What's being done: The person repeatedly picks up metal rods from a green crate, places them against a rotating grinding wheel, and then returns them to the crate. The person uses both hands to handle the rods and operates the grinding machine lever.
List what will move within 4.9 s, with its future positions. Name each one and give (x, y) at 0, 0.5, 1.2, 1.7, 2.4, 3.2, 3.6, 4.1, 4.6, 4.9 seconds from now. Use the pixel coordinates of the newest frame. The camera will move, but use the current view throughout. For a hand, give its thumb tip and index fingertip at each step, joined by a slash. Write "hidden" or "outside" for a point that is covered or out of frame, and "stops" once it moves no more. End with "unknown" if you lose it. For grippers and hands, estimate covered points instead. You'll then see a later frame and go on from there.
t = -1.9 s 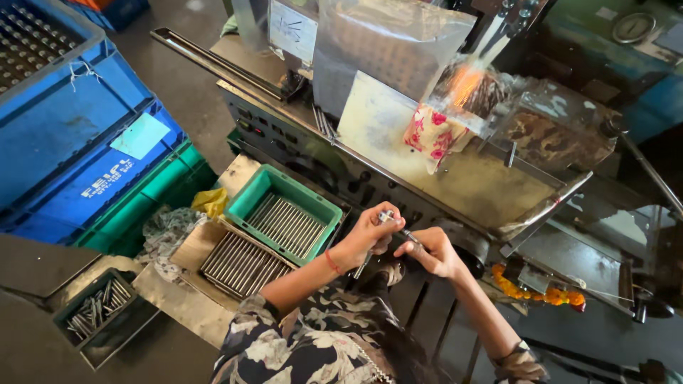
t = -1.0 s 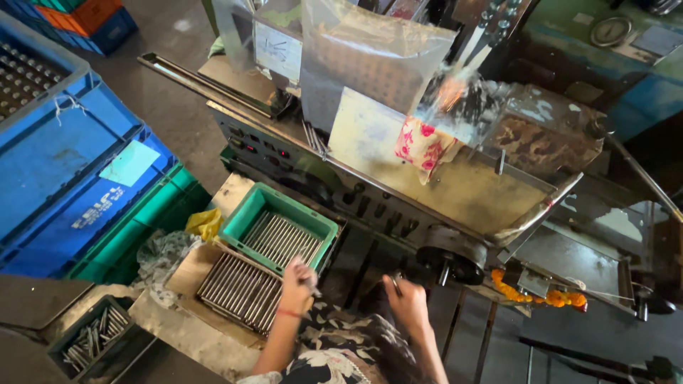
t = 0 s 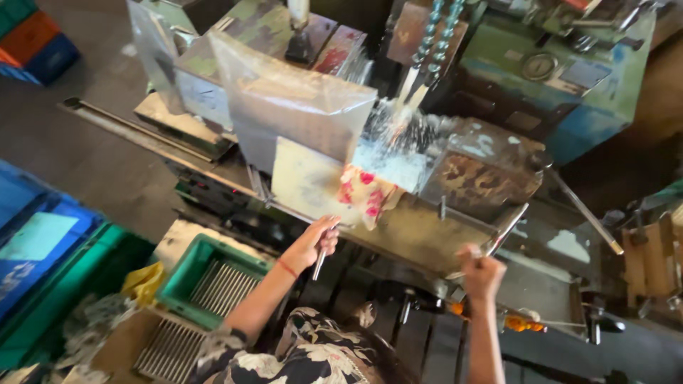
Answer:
steel rod: (321, 256) (411, 142) (409, 136) (409, 135) (408, 127) (414, 110) (404, 107) stops
steel rod: hidden hidden hidden hidden (418, 97) (423, 95) (412, 92) (413, 91) (427, 91) (379, 141)
ring-shaped metal driving dog: (335, 225) hidden hidden hidden hidden (402, 94) (391, 93) (392, 92) (387, 96) (385, 98)
ring-shaped metal driving dog: hidden hidden hidden hidden (403, 85) (407, 84) (395, 85) (395, 86) (415, 65) (385, 129)
long steel machine lever: (585, 210) (585, 210) (577, 197) (576, 193) (572, 196) (579, 186) (578, 186) (575, 191) (584, 199) (584, 199)
left hand: (337, 218)/(335, 222) (433, 95)/(426, 99) (422, 78)/(420, 81) (422, 81)/(419, 81) (422, 77)/(416, 76) (433, 73)/(416, 71) (421, 71)/(400, 69) (420, 68)/(399, 67) (434, 70)/(424, 77) (398, 137)/(388, 147)
right hand: (467, 246)/(463, 251) (630, 189)/(634, 210) (622, 195)/(614, 213) (622, 195)/(615, 209) (615, 199)/(608, 217) (629, 190)/(617, 205) (621, 188)/(613, 207) (614, 199)/(609, 220) (532, 281)/(520, 284) (490, 292)/(483, 294)

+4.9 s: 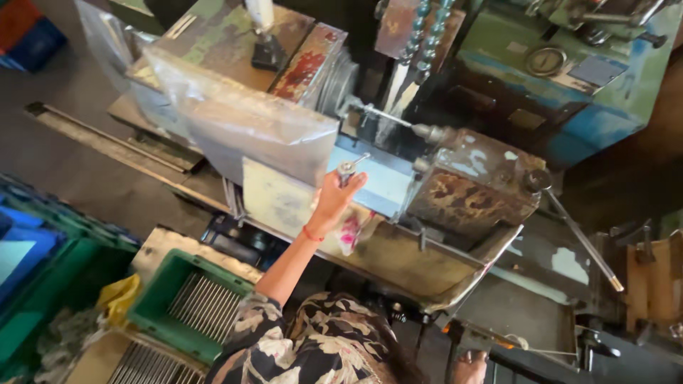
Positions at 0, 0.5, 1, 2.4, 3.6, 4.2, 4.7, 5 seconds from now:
steel rod: (345, 178) (254, 248) (233, 289) (233, 324) stops
ring-shaped metal driving dog: (350, 166) (232, 270) (185, 339) (274, 362) (243, 373) (247, 378) (243, 371) outside
left hand: (364, 176)/(354, 187) (245, 263)/(234, 271) (193, 333)/(173, 351) outside outside/(198, 368) outside/(227, 377) outside/(240, 381) outside
right hand: (470, 333)/(462, 334) (357, 289)/(355, 288) (213, 316)/(213, 330) (289, 374)/(290, 367) (260, 383)/(261, 372) (277, 381)/(269, 378) (269, 383)/(273, 381) outside/(280, 381)

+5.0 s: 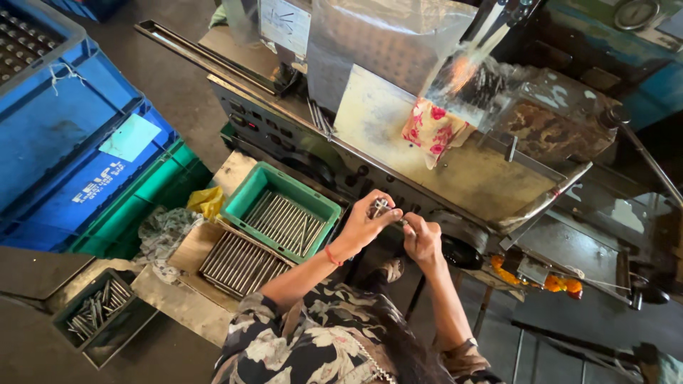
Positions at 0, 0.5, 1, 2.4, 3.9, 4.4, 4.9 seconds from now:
steel rod: (369, 219) (368, 233) (375, 249) (339, 214) (485, 75) (485, 71) (482, 71)
ring-shaped metal driving dog: (386, 210) (401, 215) (405, 219) (338, 176) hidden hidden hidden
long steel machine lever: (652, 165) (652, 165) (652, 165) (652, 165) (666, 127) stops
left hand: (399, 211)/(391, 209) (408, 218)/(405, 214) (414, 218)/(407, 218) (343, 163)/(338, 178) (518, 6)/(506, 11) (517, 3)/(515, 5) (510, 10)/(505, 6)
right hand: (406, 224)/(408, 217) (407, 240)/(398, 243) (423, 239)/(408, 250) (440, 136)/(437, 151) outside outside outside

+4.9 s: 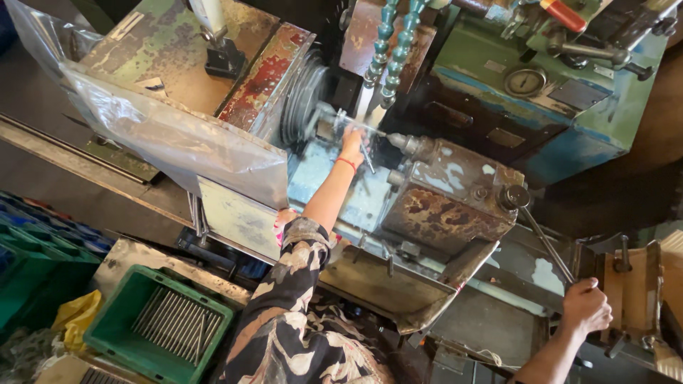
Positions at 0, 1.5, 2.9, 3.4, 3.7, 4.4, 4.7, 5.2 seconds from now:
steel rod: (365, 127) (357, 129) (321, 179) (204, 290) (151, 339) outside outside (94, 382)
steel rod: (366, 157) (365, 127) (361, 131) (361, 131) (361, 131) hidden hidden hidden
ring-shaped metal driving dog: (340, 117) (337, 120) (322, 172) (203, 288) (151, 341) outside outside outside
left hand: (367, 114)/(362, 106) (365, 109)/(348, 102) (340, 171)/(336, 187) (216, 293)/(201, 293) (161, 327)/(162, 347) outside outside (84, 381)/outside
right hand: (601, 272)/(583, 292) (609, 266)/(594, 277) (463, 368)/(455, 358) (380, 357)/(374, 347) (189, 348)/(188, 358) (135, 383)/outside outside outside

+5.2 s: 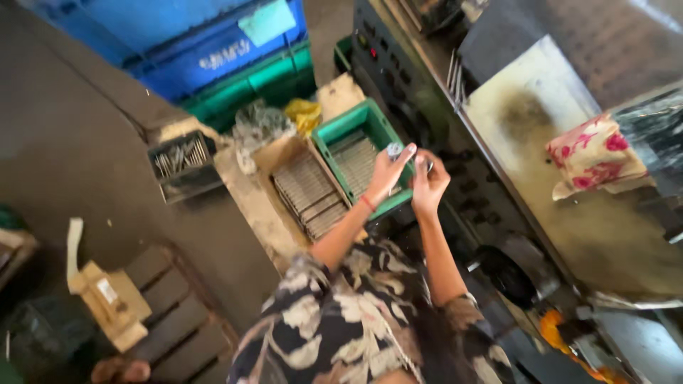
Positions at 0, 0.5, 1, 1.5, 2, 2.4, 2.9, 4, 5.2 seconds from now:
steel rod: (393, 153) (386, 188) (347, 184) stops
steel rod: hidden hidden hidden (330, 219) (431, 207) (436, 233) (421, 234) (431, 260) (414, 198)
ring-shaped metal driving dog: (403, 155) (474, 184) (464, 218) (458, 229) (452, 208) (451, 233) (463, 223) (482, 253) (421, 165)
left hand: (414, 143)/(409, 156) (385, 183)/(389, 178) (331, 210)/(329, 207) (336, 219)/(330, 215) (437, 213)/(445, 195) (452, 246)/(458, 225) (473, 230)/(466, 225) (491, 254)/(481, 251) (427, 154)/(413, 170)
right hand: (419, 152)/(418, 149) (490, 201)/(490, 196) (478, 233)/(477, 229) (468, 242)/(470, 237) (465, 224)/(463, 216) (474, 234)/(459, 240) (469, 240)/(479, 238) (483, 274)/(473, 286) (524, 253)/(526, 273)

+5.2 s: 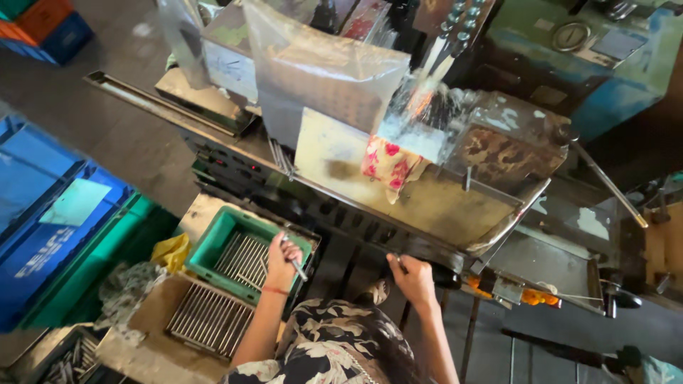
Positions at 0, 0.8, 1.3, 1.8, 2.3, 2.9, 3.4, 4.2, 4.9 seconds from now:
steel rod: hidden hidden hidden hidden hidden (450, 68) (459, 59) (440, 62) (395, 116)
steel rod: (296, 266) (456, 94) (453, 88) (453, 83) (451, 84) (455, 79) (469, 52) (454, 54) (449, 56)
ring-shaped metal driving dog: (284, 236) hidden hidden hidden hidden hidden (452, 39) (434, 46) (429, 48)
ring-shaped metal driving dog: hidden hidden hidden hidden hidden (435, 56) (443, 44) (421, 57) (399, 106)
long steel machine lever: (609, 183) (612, 151) (609, 150) (610, 147) (609, 147) (607, 150) (612, 146) (614, 151) (617, 169)
left hand: (283, 224)/(281, 243) (460, 57)/(451, 63) (454, 48)/(440, 53) (455, 47)/(451, 48) (451, 50)/(444, 48) (457, 46)/(449, 48) (470, 36)/(454, 32) (445, 39)/(431, 42) (411, 115)/(409, 119)
right hand: (391, 256)/(403, 268) (641, 164)/(648, 182) (650, 163)/(641, 190) (654, 166)/(643, 185) (656, 163)/(639, 188) (653, 171)/(641, 188) (663, 163)/(645, 181) (659, 170)/(650, 186) (526, 257)/(516, 261)

